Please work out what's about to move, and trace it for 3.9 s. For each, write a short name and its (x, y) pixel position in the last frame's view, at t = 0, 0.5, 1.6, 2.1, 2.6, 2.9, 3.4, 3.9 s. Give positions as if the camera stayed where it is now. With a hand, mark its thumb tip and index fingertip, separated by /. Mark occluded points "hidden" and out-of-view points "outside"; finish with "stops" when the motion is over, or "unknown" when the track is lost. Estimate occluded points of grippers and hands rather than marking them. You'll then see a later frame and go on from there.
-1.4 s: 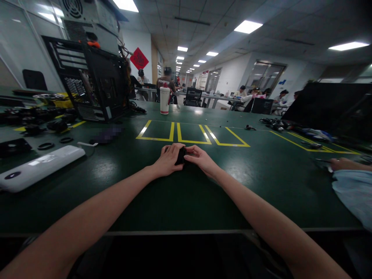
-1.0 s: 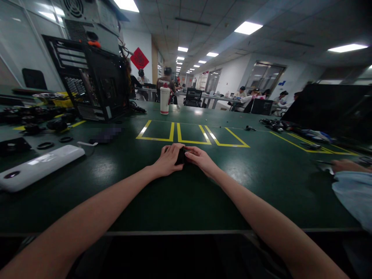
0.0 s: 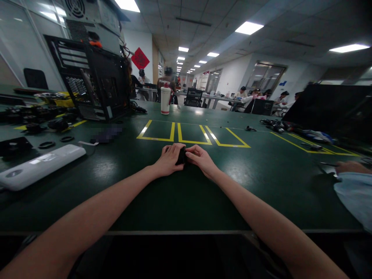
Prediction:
right hand: (187, 154)/(188, 152) (187, 156)/(187, 152) (187, 159)/(187, 151) (186, 159)/(186, 151) (186, 155)/(186, 150) (186, 161)/(187, 151) (186, 157)/(186, 151) (186, 154)/(187, 151)

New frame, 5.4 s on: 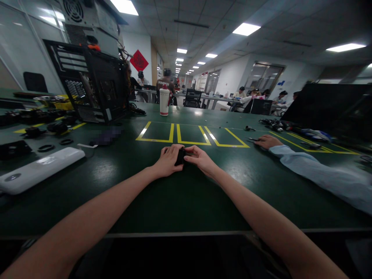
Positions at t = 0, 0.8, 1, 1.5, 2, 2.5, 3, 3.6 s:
left hand: (182, 164)/(185, 149) (182, 164)/(185, 149) (182, 164)/(185, 148) (182, 164)/(185, 148) (182, 164)/(184, 148) (182, 162)/(182, 146) (180, 158)/(177, 144) (182, 158)/(182, 143)
right hand: (185, 159)/(185, 151) (185, 157)/(186, 152) (185, 155)/(184, 150) (185, 155)/(186, 151) (185, 157)/(186, 152) (185, 157)/(184, 150) (187, 168)/(185, 152) (190, 161)/(189, 153)

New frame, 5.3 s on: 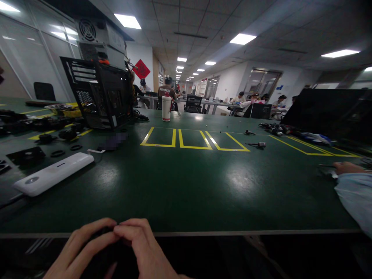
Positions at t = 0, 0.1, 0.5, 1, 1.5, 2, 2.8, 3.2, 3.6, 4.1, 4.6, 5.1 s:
small round black plastic part: hidden (94, 231) (96, 197) (137, 183) (182, 157) (179, 159) (180, 163) stops

